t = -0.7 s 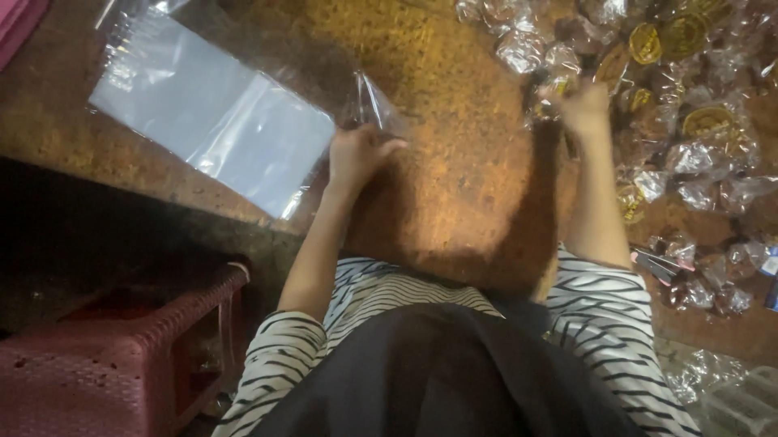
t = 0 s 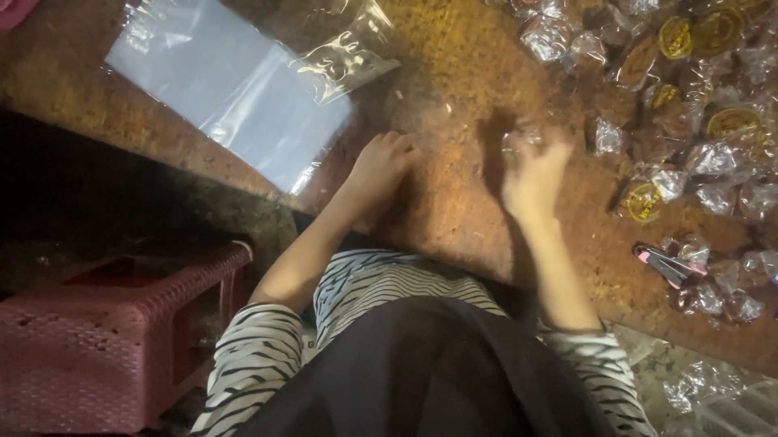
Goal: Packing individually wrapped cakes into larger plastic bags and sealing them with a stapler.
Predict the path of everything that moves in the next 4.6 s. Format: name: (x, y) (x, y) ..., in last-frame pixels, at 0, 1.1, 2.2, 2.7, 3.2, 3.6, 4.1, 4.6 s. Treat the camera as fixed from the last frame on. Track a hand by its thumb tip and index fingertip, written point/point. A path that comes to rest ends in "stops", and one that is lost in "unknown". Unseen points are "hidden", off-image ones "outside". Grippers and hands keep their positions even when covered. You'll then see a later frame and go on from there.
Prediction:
clear plastic bag: (346, 55) (387, 50) (377, 68) (373, 64) (378, 69) (385, 76) stops
wrapped cake with gold label: (523, 143) (397, 62) hidden hidden (364, 79) stops
wrapped cake with gold label: hidden hidden hidden hidden hidden hidden (503, 100) (441, 116)
left hand: (408, 164)/(410, 163) (429, 125)/(454, 113) (439, 123)/(389, 63) (441, 125)/(388, 64) (453, 164)/(462, 155) (433, 169)/(455, 151) (427, 131)/(436, 133) (437, 175)/(449, 133)
right hand: (512, 152)/(543, 130) (429, 62)/(445, 55) (407, 112)/(403, 90) (585, 13)/outside outside (481, 15)/outside (506, 119)/(506, 88) (458, 122)/(455, 122)

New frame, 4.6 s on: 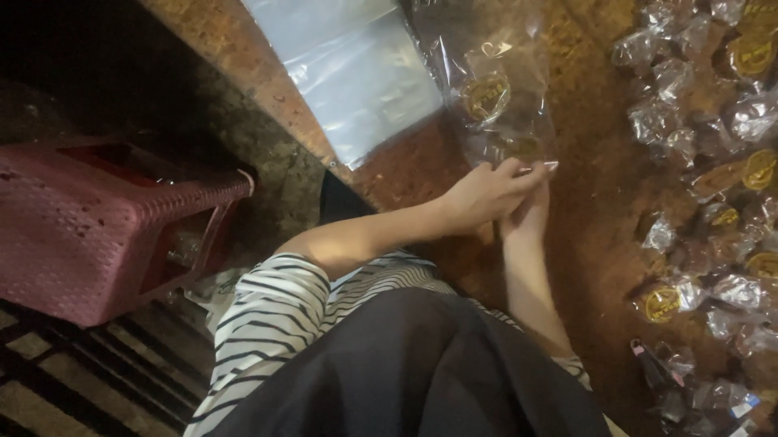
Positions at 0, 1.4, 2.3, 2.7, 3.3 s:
clear plastic bag: (498, 92) (524, 129) (521, 109) (537, 119) (532, 143)
wrapped cake with gold label: (485, 97) (496, 72) (523, 34) (532, 28) (576, 61)
wrapped cake with gold label: (518, 149) (534, 124) (520, 107) stops
left hand: (497, 208)/(531, 175) (519, 132)/(530, 75) (538, 136)/(549, 69) (539, 133)/(548, 64) (526, 130)/(543, 70)
right hand: (533, 163)/(528, 161) (531, 114)/(547, 110) (511, 105)/(525, 74) (510, 119)/(519, 111) (664, 328)/(674, 314)

